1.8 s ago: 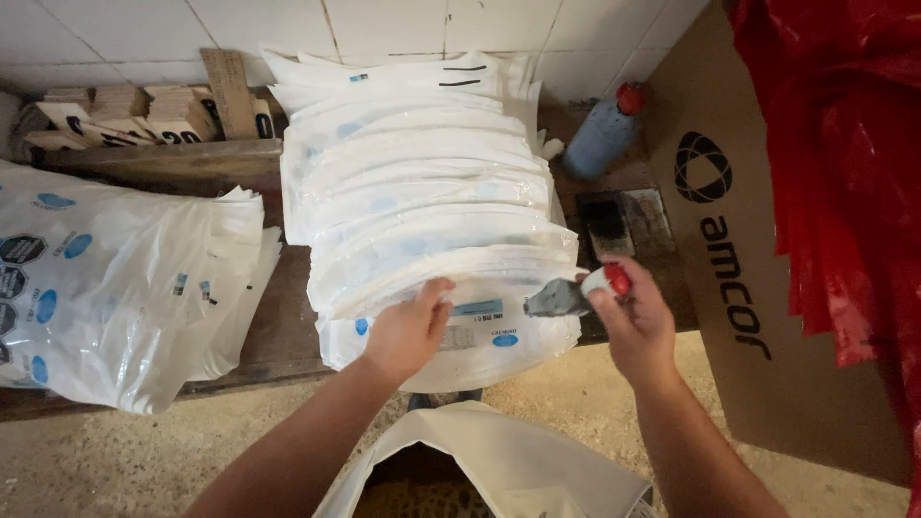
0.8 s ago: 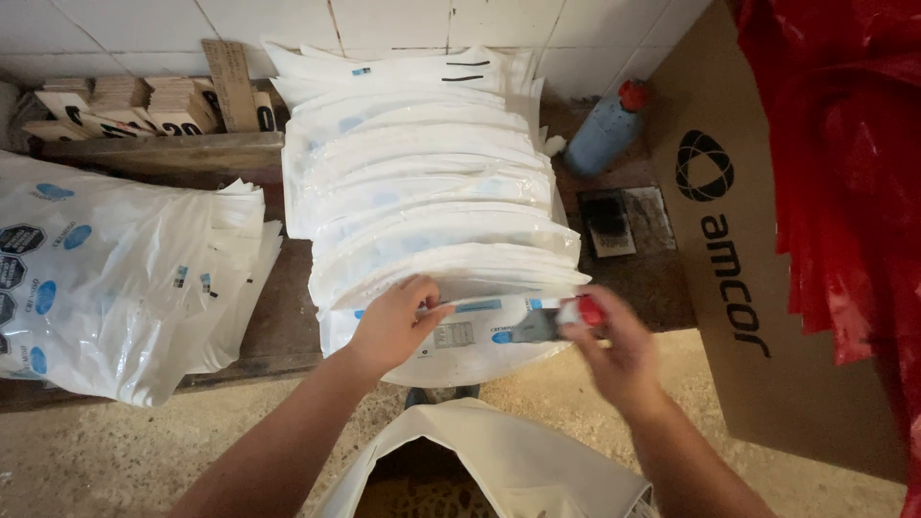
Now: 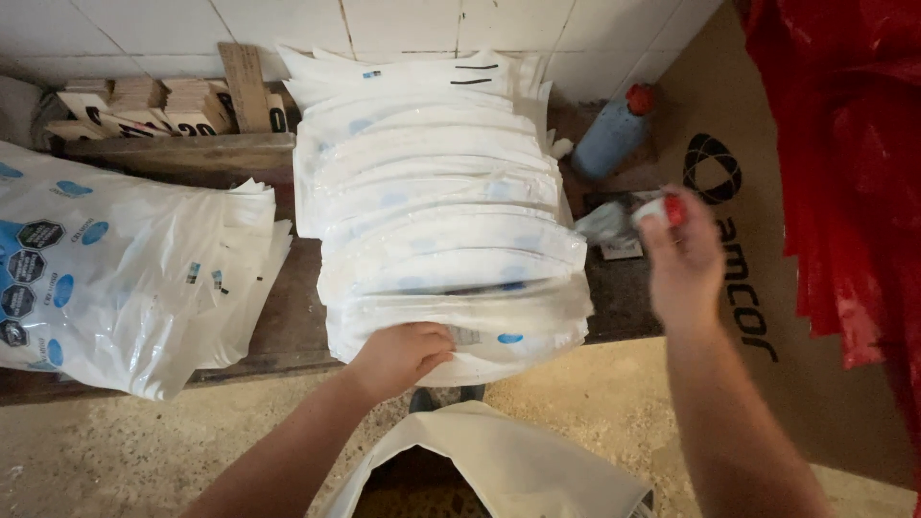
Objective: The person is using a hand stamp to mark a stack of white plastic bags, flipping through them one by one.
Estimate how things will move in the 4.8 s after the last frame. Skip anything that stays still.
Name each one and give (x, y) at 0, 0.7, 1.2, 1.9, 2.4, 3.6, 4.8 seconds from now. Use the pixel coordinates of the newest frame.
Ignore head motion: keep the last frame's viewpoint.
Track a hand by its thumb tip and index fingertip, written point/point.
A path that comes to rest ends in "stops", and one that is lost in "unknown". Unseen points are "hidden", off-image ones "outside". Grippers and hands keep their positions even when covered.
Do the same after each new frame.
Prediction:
hand stamp with red knob: (630, 219) (627, 195) (584, 273) (530, 287) (547, 324) (594, 312) (553, 281)
left hand: (451, 355)/(449, 354) (447, 309)/(437, 314) (466, 347)/(468, 276) (450, 376)/(465, 341) (452, 303)/(450, 299) (443, 314)/(442, 303) (441, 351)/(424, 340)
right hand: (646, 221)/(667, 193) (631, 193)/(648, 169) (606, 268)/(622, 233) (540, 292)/(552, 258) (553, 336)/(567, 297) (614, 314)/(627, 280) (580, 267)/(583, 248)

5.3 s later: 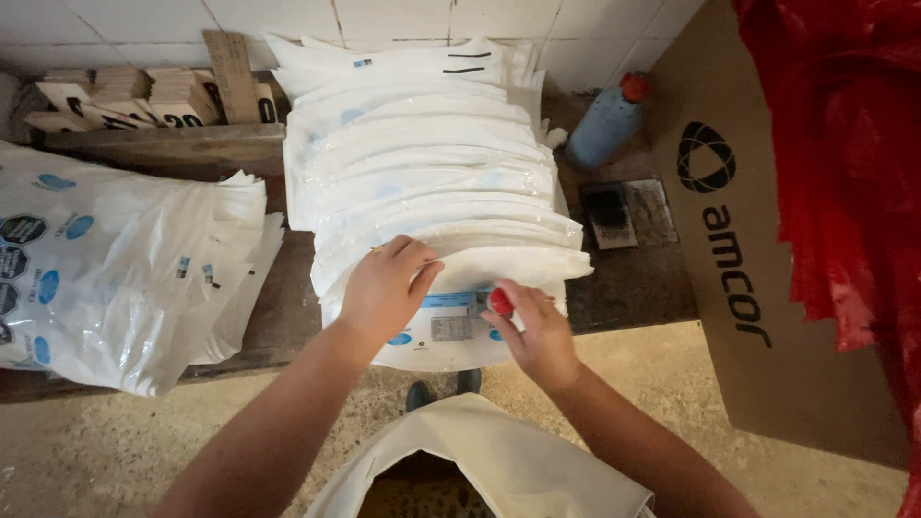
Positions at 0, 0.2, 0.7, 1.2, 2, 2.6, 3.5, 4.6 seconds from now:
hand stamp with red knob: (494, 301) (491, 290) (544, 263) (487, 303) (553, 250) (492, 279) (620, 187) (493, 275)
left hand: (438, 269)/(432, 264) (449, 379)/(463, 346) (421, 342)/(427, 318) (430, 261)/(423, 250) (438, 334)/(422, 321) (462, 360)/(477, 333) (432, 277)/(428, 275) (462, 340)/(454, 282)
right hand: (487, 314)/(496, 279) (487, 300)/(497, 265) (567, 248)/(570, 233) (479, 318)/(491, 284) (585, 231)/(585, 217) (487, 282)/(499, 248) (623, 185)/(640, 160) (491, 286)/(501, 252)

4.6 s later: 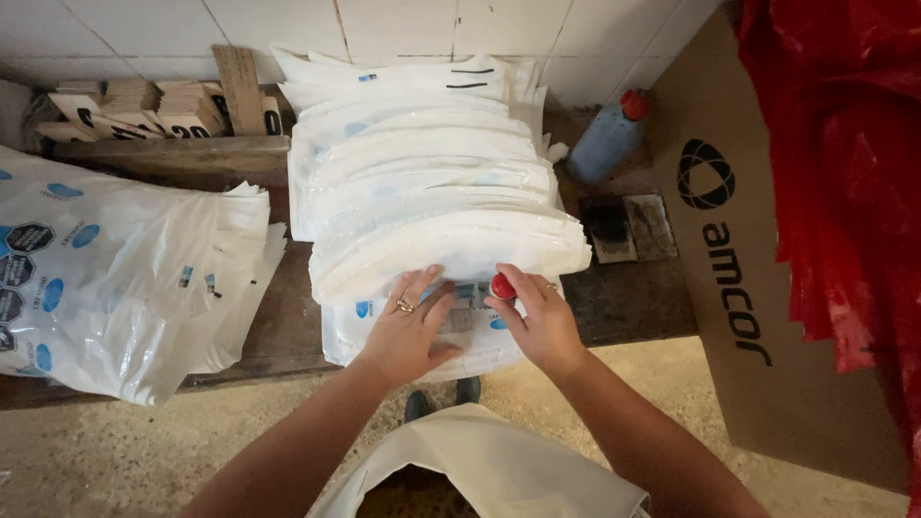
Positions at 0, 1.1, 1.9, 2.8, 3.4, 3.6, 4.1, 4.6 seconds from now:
hand stamp with red knob: (492, 289) (512, 314) (566, 282) (505, 288) (527, 245) (554, 251) (492, 270) (556, 247)
left hand: (460, 353)/(454, 295) (444, 289)/(437, 295) (441, 328)/(442, 319) (443, 269)/(441, 268) (443, 328)/(442, 324) (445, 292)/(440, 288) (466, 314)/(471, 306) (445, 345)/(454, 308)
right hand: (490, 300)/(500, 266) (508, 328)/(519, 292) (590, 278)/(601, 249) (499, 300)/(511, 269) (542, 233)/(551, 211) (580, 239)/(587, 215) (487, 274)/(498, 243) (579, 235)/(589, 211)

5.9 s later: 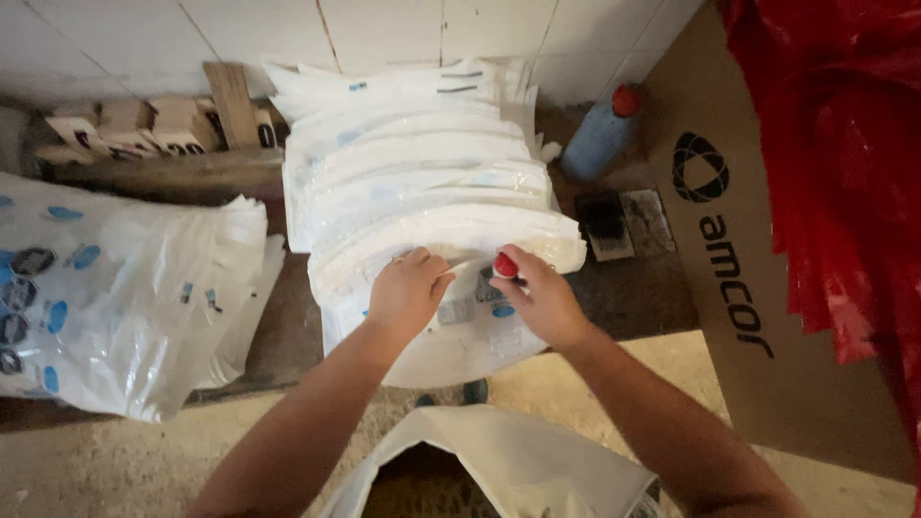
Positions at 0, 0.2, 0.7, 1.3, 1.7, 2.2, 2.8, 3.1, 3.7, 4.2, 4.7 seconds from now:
hand stamp with red knob: (497, 276) (564, 230) (618, 198) (629, 184) (601, 264) (606, 290) (599, 298) (522, 304) (535, 260) (544, 303) (522, 266)
left hand: (450, 276)/(442, 278) (443, 271)/(439, 273) (429, 277)/(422, 265) (437, 353)/(437, 336) (451, 335)/(435, 324) (452, 351)/(453, 319) (453, 325)/(445, 323) (448, 276)/(439, 275) (441, 350)/(460, 301) (446, 296)/(442, 292) (443, 345)/(453, 317)
right hand: (492, 280)/(501, 248) (581, 229)/(592, 198) (625, 199)/(641, 172) (646, 181)/(663, 157) (626, 263)/(637, 230) (626, 288)/(638, 258) (624, 298)/(631, 265) (528, 318)/(539, 280) (548, 260)/(560, 229) (557, 306)/(568, 269) (533, 266)/(545, 237)

